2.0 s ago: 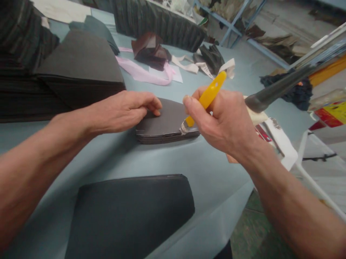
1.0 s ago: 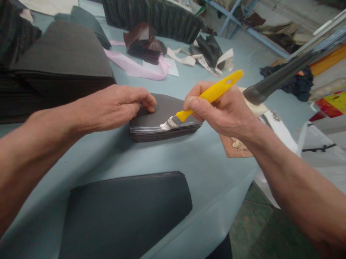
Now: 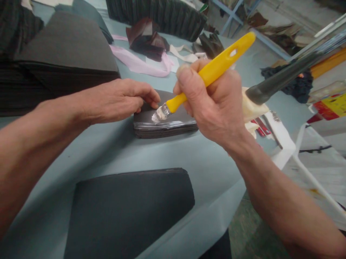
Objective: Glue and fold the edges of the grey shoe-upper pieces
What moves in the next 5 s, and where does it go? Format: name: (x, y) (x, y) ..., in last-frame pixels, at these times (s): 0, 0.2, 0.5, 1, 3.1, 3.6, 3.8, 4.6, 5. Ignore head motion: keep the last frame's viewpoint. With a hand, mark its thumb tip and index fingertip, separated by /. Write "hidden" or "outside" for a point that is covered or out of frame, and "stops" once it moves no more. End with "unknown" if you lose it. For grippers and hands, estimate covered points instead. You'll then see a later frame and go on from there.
yellow-handled glue brush: (199, 81) (182, 89) (176, 94) (177, 91) (228, 96) (240, 98) (251, 92) (239, 98) (218, 62)
left hand: (141, 107)/(158, 107) (145, 106)/(157, 109) (144, 105)/(154, 108) (143, 105)/(153, 110) (141, 105)/(151, 104) (141, 104)/(150, 103) (143, 105)/(150, 103) (153, 107)/(157, 108) (157, 112)/(159, 119)
right hand: (171, 70)/(183, 101) (146, 79)/(161, 104) (146, 96)/(161, 108) (144, 88)/(165, 106) (224, 84)/(219, 104) (234, 84)/(228, 102) (240, 81)/(232, 100) (231, 84)/(227, 105) (206, 53)/(200, 73)

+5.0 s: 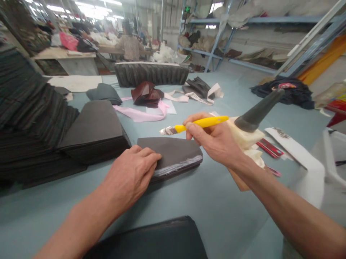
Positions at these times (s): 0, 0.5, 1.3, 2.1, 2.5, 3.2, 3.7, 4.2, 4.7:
yellow-handled glue brush: (194, 125) (160, 126) (153, 126) (165, 125) (173, 126) (183, 122) (193, 123) (190, 126) (197, 123)
left hand: (156, 162)/(161, 164) (155, 168)/(161, 167) (160, 167)/(162, 166) (159, 167)/(161, 164) (162, 164)/(161, 163) (164, 166)/(163, 162) (165, 167)/(163, 159) stops
right hand: (181, 124)/(183, 131) (147, 128)/(151, 133) (137, 125)/(147, 133) (149, 126)/(159, 132) (158, 126)/(168, 133) (171, 123)/(180, 131) (180, 122)/(187, 128) (185, 120)/(186, 127) (191, 120)/(189, 127)

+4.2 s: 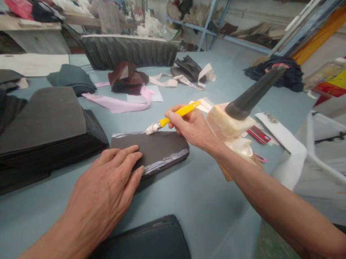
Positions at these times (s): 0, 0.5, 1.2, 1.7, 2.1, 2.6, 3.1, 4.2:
yellow-handled glue brush: (173, 117) (181, 113) (194, 117) (203, 119) (184, 112) (159, 103) (127, 114) (196, 115)

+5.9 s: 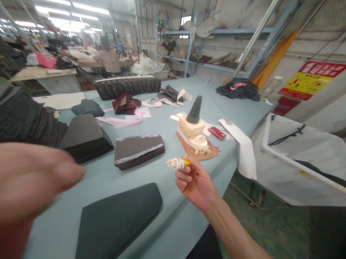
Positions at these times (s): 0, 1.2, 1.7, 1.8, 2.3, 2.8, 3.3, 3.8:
yellow-handled glue brush: (187, 163) (196, 187) (192, 185) (190, 180) (189, 144) (181, 152) (181, 157) (183, 162)
right hand: (187, 157)/(185, 160) (197, 183)/(193, 184) (192, 179)/(191, 181) (191, 178)/(191, 177) (185, 143)/(181, 143) (175, 152)/(171, 152) (175, 156)/(172, 158) (176, 160)/(173, 163)

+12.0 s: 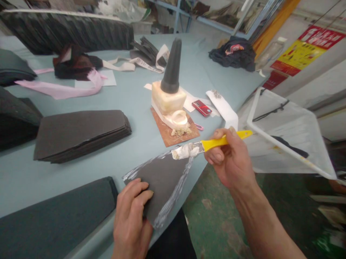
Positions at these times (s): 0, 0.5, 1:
yellow-handled glue brush: (212, 144) (192, 151) (165, 162)
grey shoe-upper piece: (161, 183) (164, 185) (160, 190)
right hand: (232, 123)/(213, 139) (199, 138)/(192, 148) (164, 160)/(162, 165)

